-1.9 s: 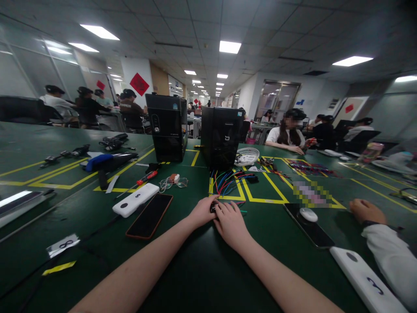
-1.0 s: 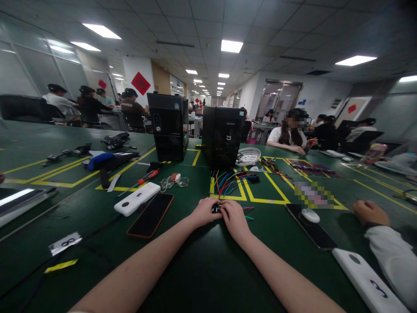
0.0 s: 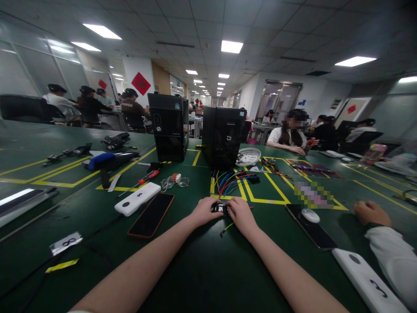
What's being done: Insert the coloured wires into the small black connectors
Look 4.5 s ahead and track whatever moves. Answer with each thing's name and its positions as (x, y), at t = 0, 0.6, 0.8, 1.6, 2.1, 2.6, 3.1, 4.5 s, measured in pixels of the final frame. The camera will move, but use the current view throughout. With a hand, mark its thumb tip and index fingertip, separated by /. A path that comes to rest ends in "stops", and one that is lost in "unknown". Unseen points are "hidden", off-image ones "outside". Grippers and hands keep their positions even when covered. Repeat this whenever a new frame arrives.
bunch of coloured wires: (232, 217) (231, 216) (231, 220) (233, 219) (229, 221) (226, 225) (230, 213) (276, 199)
right hand: (229, 207)/(226, 207) (233, 203)/(230, 204) (226, 211)/(223, 213) (226, 206)/(223, 207) (226, 210)/(223, 212) (232, 227)/(227, 223) (230, 208)/(228, 204) (275, 197)/(281, 202)

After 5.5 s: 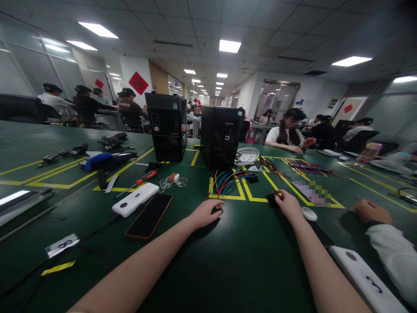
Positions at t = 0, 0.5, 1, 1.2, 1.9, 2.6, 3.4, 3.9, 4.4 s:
bunch of coloured wires: (274, 198) (271, 198) (278, 207) stops
right hand: (276, 196)/(275, 193) (273, 197)/(271, 195) (283, 194)/(283, 191) (280, 195)/(280, 192) (278, 196)/(276, 196) (279, 195)/(276, 194) (276, 195)/(275, 196) (281, 196)/(279, 194) (280, 201)/(276, 201)

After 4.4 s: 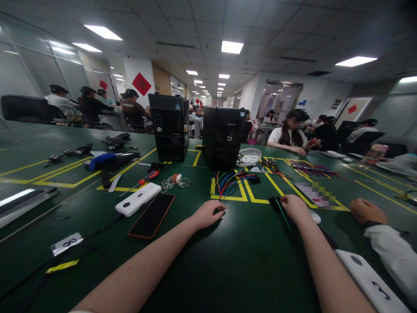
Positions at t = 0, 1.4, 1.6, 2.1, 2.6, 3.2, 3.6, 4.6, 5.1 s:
bunch of coloured wires: (281, 209) (225, 209) (227, 209) (233, 208) (233, 210) (231, 218) (231, 218) (232, 219) (229, 221)
left hand: (224, 213)/(227, 210) (214, 199)/(215, 200) (214, 199)/(216, 200) (220, 213)/(223, 203) (223, 214)/(225, 206) (223, 215)/(224, 205) (223, 215)/(221, 205) (226, 217)/(228, 205) (222, 212)/(221, 203)
right hand: (283, 203)/(280, 203) (222, 216)/(217, 204) (223, 215)/(217, 205) (227, 212)/(220, 205) (227, 209)/(222, 208) (230, 207)/(227, 206) (231, 206)/(227, 207) (229, 208)/(225, 207) (227, 211)/(222, 212)

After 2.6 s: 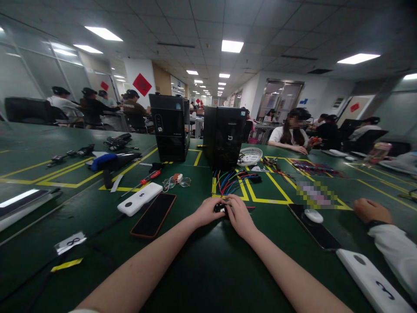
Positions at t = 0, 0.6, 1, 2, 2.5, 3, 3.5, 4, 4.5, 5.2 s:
bunch of coloured wires: (235, 209) (232, 217) (232, 217) (233, 218) (230, 220) (228, 224) (227, 225) (233, 212) (264, 196) (278, 199)
right hand: (229, 208)/(223, 207) (231, 206)/(228, 205) (232, 205)/(228, 206) (230, 207)/(226, 206) (228, 211)/(224, 211) (234, 227)/(230, 224) (235, 228)/(228, 223) (233, 212)/(230, 201) (260, 196)/(267, 199) (283, 193)/(283, 194)

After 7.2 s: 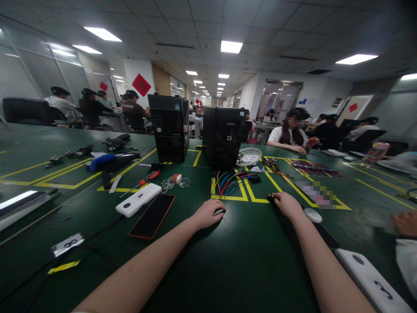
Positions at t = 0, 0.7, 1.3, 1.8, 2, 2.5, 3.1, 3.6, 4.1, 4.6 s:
bunch of coloured wires: (274, 199) (279, 203) (281, 205) (279, 203) (279, 202) (282, 208) (281, 206) (277, 202) (249, 214) (245, 213)
left hand: (224, 215)/(227, 212) (224, 215)/(227, 211) (224, 215)/(227, 211) (224, 215)/(227, 212) (224, 215)/(227, 212) (224, 215)/(227, 211) (224, 214)/(227, 211) (224, 215)/(227, 211) (225, 218)/(228, 202) (222, 218)/(225, 201)
right hand: (276, 199)/(271, 197) (283, 199)/(279, 195) (283, 201)/(278, 199) (281, 203)/(276, 199) (279, 202)/(276, 199) (284, 195)/(284, 200) (284, 195)/(281, 194) (281, 196)/(278, 198) (236, 211)/(237, 200) (224, 214)/(218, 204)

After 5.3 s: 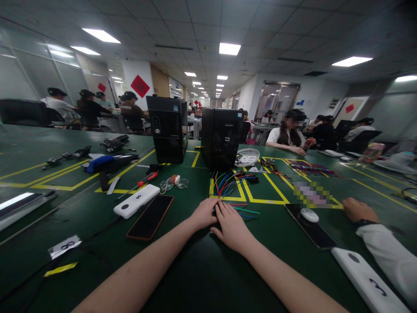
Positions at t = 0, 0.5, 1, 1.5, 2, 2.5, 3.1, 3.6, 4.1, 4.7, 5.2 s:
bunch of coloured wires: (241, 212) (241, 212) (239, 213) (231, 216) (231, 216) (228, 218) (230, 217) (230, 218) (224, 224) (226, 227) (227, 218)
left hand: (219, 217)/(222, 202) (223, 219)/(221, 207) (223, 220)/(221, 207) (223, 219)/(221, 206) (224, 219)/(222, 206) (222, 218)/(221, 207) (227, 220)/(226, 207) (223, 216)/(221, 205) (218, 210)/(217, 204) stops
right hand: (211, 229)/(214, 207) (224, 211)/(219, 210) (228, 207)/(225, 207) (230, 209)/(226, 206) (231, 206)/(228, 206) (224, 215)/(220, 215) (228, 209)/(226, 208) (234, 203)/(232, 203) (226, 225)/(219, 222) (235, 227)/(228, 226) (230, 218)/(228, 219)

